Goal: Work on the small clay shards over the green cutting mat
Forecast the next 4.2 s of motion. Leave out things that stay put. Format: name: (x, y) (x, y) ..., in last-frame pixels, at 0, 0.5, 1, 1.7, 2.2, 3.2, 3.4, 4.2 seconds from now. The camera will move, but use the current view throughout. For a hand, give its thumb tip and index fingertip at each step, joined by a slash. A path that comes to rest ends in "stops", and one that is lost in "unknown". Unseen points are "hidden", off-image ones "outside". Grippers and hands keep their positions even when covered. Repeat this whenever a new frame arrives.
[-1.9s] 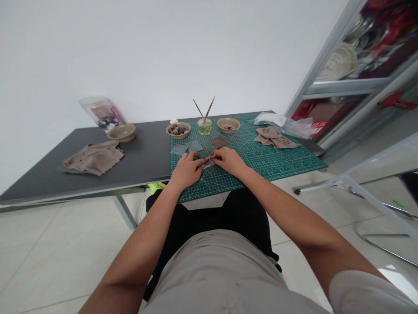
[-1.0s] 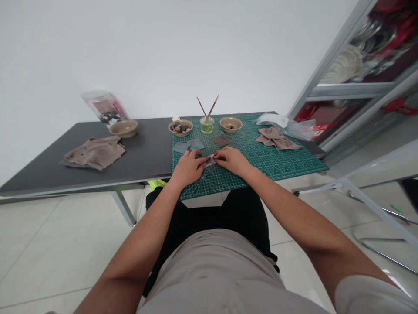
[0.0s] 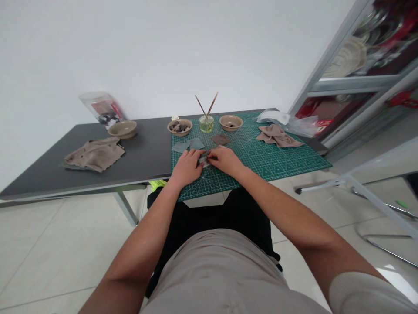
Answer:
small gray sandpaper piece: (204, 161) (204, 160) (203, 161) (208, 159) (214, 152) (204, 151) stops
small dark clay shard: (208, 157) (208, 155) hidden hidden (195, 155) stops
left hand: (202, 164)/(205, 153) (202, 164)/(205, 155) (206, 165)/(206, 158) (202, 163)/(204, 160) (196, 155)/(196, 155) (201, 160)/(200, 160) (203, 160)/(200, 159) (198, 161)/(198, 161)
right hand: (209, 160)/(207, 161) (209, 159)/(207, 161) (206, 161)/(204, 162) (205, 166)/(205, 155) (214, 158)/(215, 156) (204, 155)/(205, 150) (205, 150)/(206, 149) (197, 155)/(202, 156)

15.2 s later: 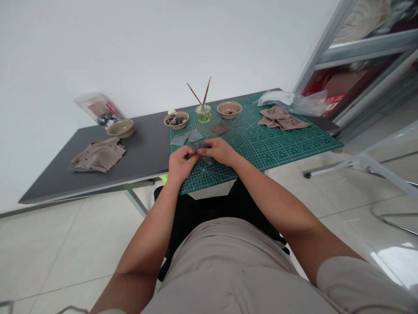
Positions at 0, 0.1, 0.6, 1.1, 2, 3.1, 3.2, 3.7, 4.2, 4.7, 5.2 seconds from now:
left hand: (198, 155)/(197, 158) (200, 156)/(196, 157) (199, 156)/(197, 157) (199, 154)/(195, 153) (201, 156)/(197, 156) (199, 153)/(196, 146) (197, 151)/(195, 144) (199, 152)/(198, 149) stops
right hand: (196, 152)/(200, 155) (197, 151)/(199, 155) (197, 153)/(201, 155) (197, 151)/(200, 152) (197, 154)/(200, 158) (200, 147)/(202, 148) (200, 145)/(203, 146) (200, 146)/(203, 148) stops

